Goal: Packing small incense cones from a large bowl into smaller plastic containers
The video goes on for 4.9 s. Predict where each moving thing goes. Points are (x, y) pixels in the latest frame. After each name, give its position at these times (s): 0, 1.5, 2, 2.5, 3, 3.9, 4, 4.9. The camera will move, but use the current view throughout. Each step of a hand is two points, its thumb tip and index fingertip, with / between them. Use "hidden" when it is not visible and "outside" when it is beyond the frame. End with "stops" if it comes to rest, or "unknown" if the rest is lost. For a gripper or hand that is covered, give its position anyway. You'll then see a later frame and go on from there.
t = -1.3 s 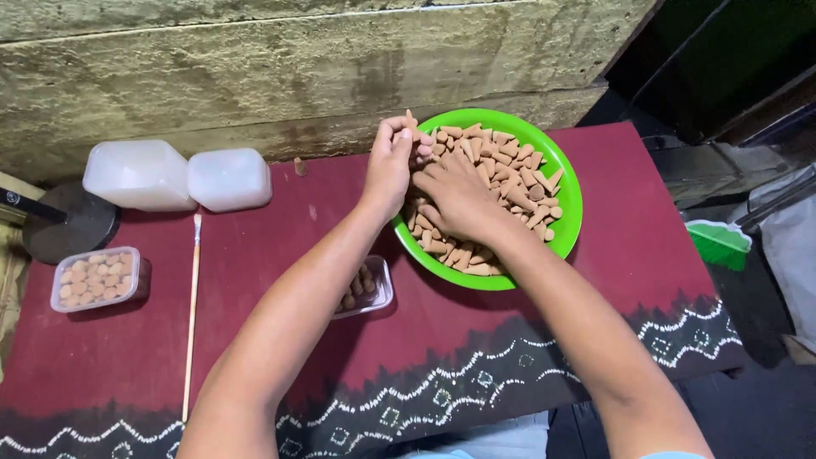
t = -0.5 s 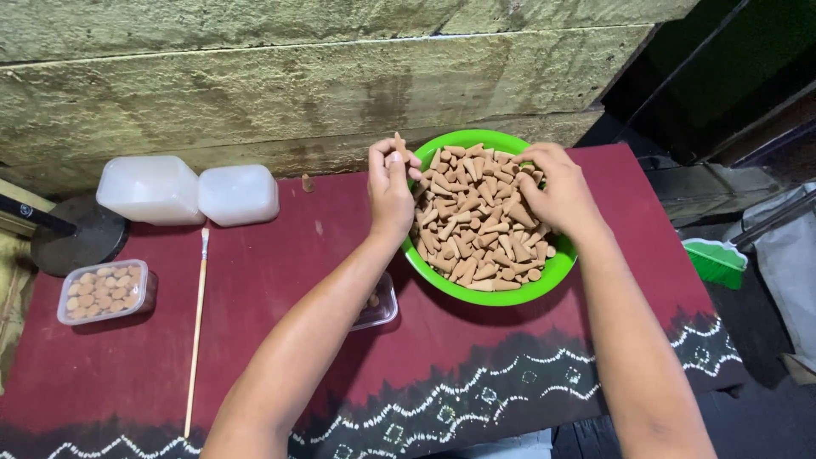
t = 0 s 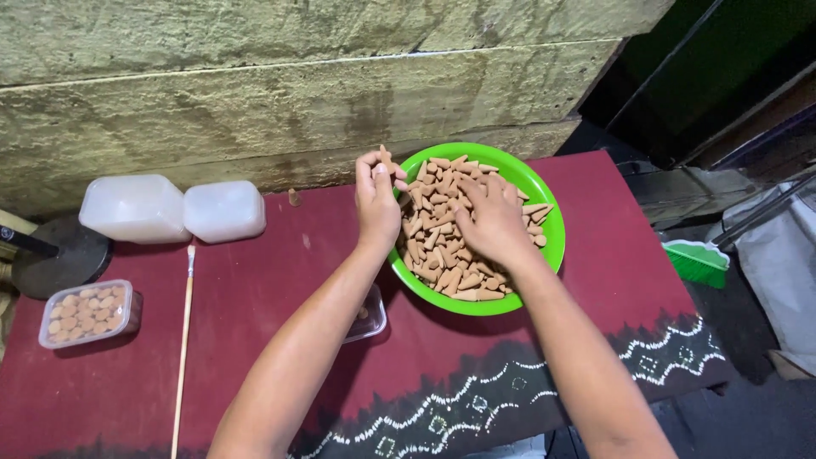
tan incense cone: (385, 157) (400, 161) (402, 160) (410, 162) (414, 166) (437, 184) stops
left hand: (376, 167)/(386, 157) (387, 168)/(402, 167) (390, 169)/(404, 164) (404, 168)/(409, 163) (410, 172)/(411, 166) (428, 177)/(436, 171) stops
right hand: (456, 212)/(459, 186) (472, 199)/(451, 198) (463, 209)/(451, 193) (466, 200)/(461, 191) (459, 209)/(459, 200) (450, 186)/(449, 170) stops

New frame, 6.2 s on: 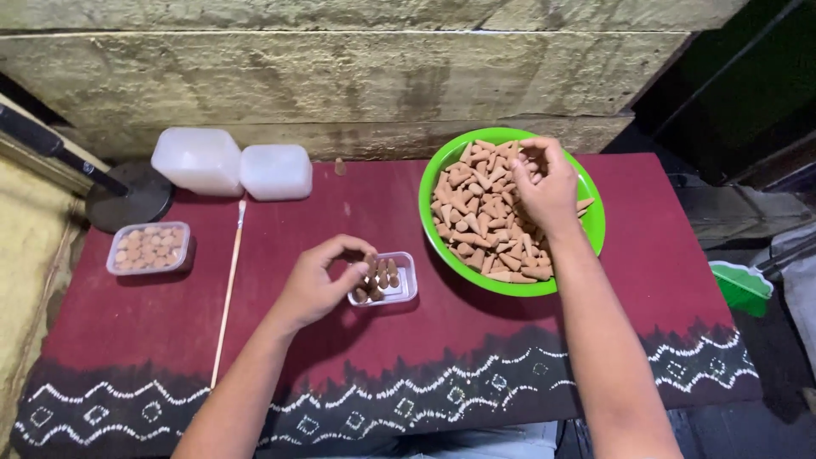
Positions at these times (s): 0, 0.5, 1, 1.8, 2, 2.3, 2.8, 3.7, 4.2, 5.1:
tan incense cone: (370, 264) (378, 283) (383, 280) (389, 279) (390, 279) (390, 279) (391, 279) hidden hidden hidden
tan incense cone: (522, 158) (517, 157) (516, 157) (516, 159) (516, 159) (516, 159) (516, 159) (527, 152) (500, 169) (459, 145)
left hand: (367, 266)/(373, 248) (383, 280)/(385, 277) (384, 289)/(382, 287) (385, 293)/(379, 286) (385, 293)/(381, 287) (386, 292)/(382, 286) (383, 291)/(379, 285) (436, 239)/(429, 242) (500, 185)/(502, 159) (460, 156)/(457, 154)
right hand: (515, 162)/(524, 146) (512, 162)/(522, 144) (512, 164)/(522, 144) (510, 165)/(520, 146) (510, 164)/(520, 146) (510, 164)/(520, 146) (510, 164)/(521, 146) (522, 161)/(528, 140) (503, 165)/(503, 157) (448, 254)/(449, 218)

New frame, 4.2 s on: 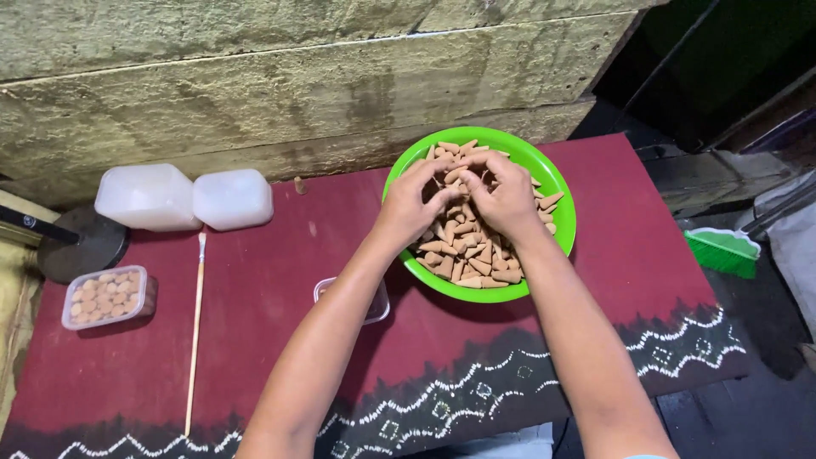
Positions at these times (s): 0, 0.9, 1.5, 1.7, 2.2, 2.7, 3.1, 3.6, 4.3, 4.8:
tan incense cone: (455, 175) (411, 154) (407, 152) (409, 151) (412, 156) (414, 156) (416, 156) (417, 159) (437, 171) (441, 176)
tan incense cone: hidden hidden hidden hidden hidden hidden hidden hidden (471, 167) (458, 177)
left hand: (458, 191)/(456, 163) (414, 164)/(411, 162) (409, 165)/(408, 163) (412, 163)/(409, 160) (415, 165)/(413, 164) (416, 166)/(415, 166) (417, 167)/(415, 165) (417, 168)/(416, 166) (435, 176)/(439, 168) (435, 177)/(441, 168)
right hand: (458, 169)/(456, 162) (415, 267)/(412, 228) (487, 181)/(479, 154) (469, 221)/(458, 206) (455, 230)/(447, 220) (471, 239)/(460, 243) (485, 216)/(471, 207) (507, 260)/(498, 253) (480, 161)/(469, 154) (468, 174)/(464, 152)

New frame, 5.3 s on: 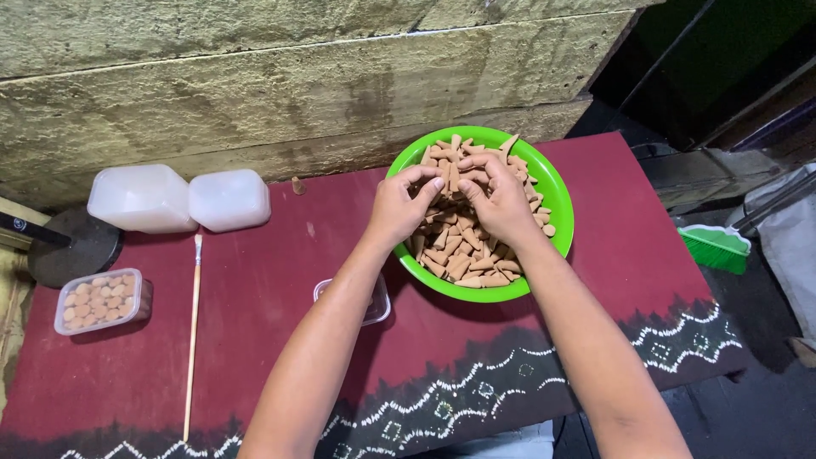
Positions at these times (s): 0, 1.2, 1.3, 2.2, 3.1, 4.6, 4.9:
tan incense cone: (445, 176) (423, 162) (429, 166) (412, 158) (422, 162) (433, 174) (393, 151)
tan incense cone: hidden hidden hidden hidden (459, 174) (449, 177) (502, 161)
left hand: (439, 179)/(447, 170) (419, 169)/(419, 162) (426, 173)/(427, 165) (409, 163)/(416, 158) (419, 167)/(422, 158) (429, 174)/(435, 164) (385, 159)/(392, 150)
right hand: (467, 176)/(465, 157) (463, 184)/(461, 171) (465, 178)/(459, 166) (458, 199)/(445, 195) (465, 179)/(459, 163) (457, 179)/(460, 160) (502, 172)/(503, 153)

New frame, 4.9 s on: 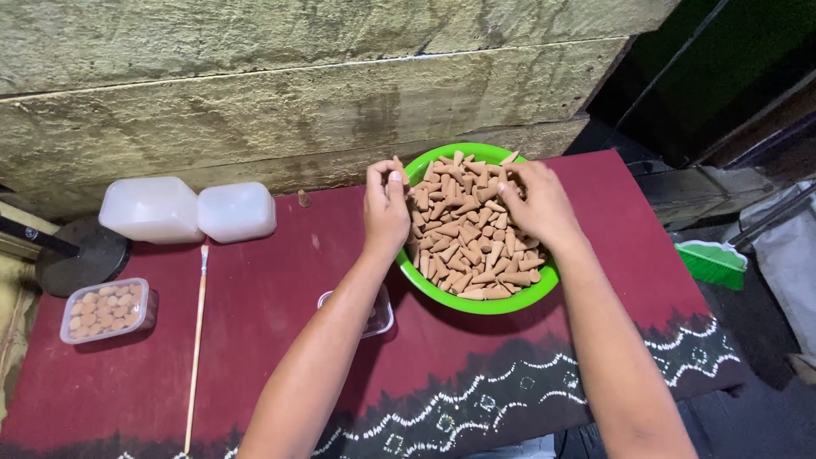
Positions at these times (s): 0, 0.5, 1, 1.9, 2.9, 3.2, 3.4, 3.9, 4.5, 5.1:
tan incense cone: (398, 167) (403, 167) (407, 168) (413, 170) (411, 172) (418, 175) (424, 178) (436, 189) stops
left hand: (390, 174)/(397, 166) (398, 175)/(402, 167) (401, 176)/(405, 171) (408, 176)/(412, 171) (406, 179)/(410, 172) (414, 181)/(415, 176) (419, 181)/(420, 176) (431, 188)/(432, 182) stops
right hand: (502, 188)/(503, 170) (447, 237)/(450, 205) (440, 261)/(429, 253) (487, 193)/(484, 173) (422, 226)/(427, 215) (459, 190)/(452, 179) (462, 182)/(455, 167) (451, 190)/(450, 175) stops

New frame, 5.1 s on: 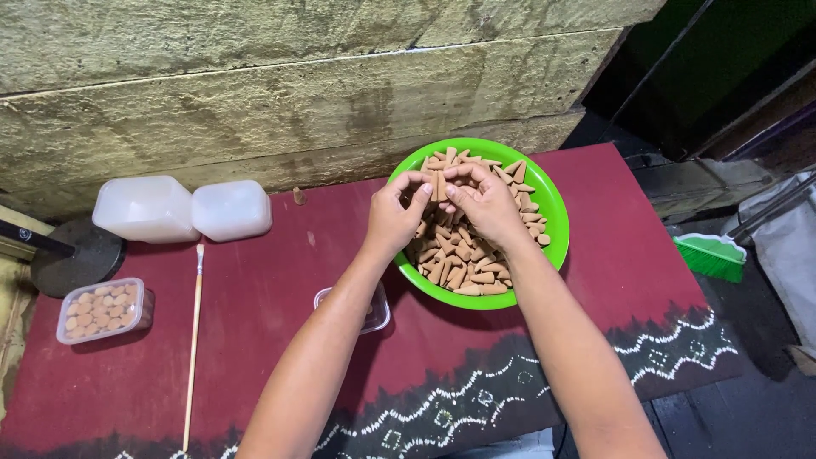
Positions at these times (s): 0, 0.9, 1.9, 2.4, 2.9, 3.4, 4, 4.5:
tan incense cone: (433, 187) (422, 178) (360, 308) hidden hidden hidden hidden hidden
tan incense cone: (442, 187) (518, 186) (523, 181) (523, 179) (522, 180) (522, 181) (524, 181) (497, 191)
left hand: (428, 184)/(433, 178) (417, 183)/(419, 169) (359, 308)/(357, 305) (366, 315)/(367, 312) (365, 319)/(364, 316) (363, 320)/(362, 317) (350, 305)/(342, 309) (388, 231)/(399, 223)
right hand: (445, 184)/(442, 170) (521, 186)/(522, 173) (523, 185)/(524, 174) (525, 185)/(525, 175) (526, 186)/(525, 178) (525, 184)/(527, 176) (527, 184)/(528, 176) (502, 193)/(498, 182)

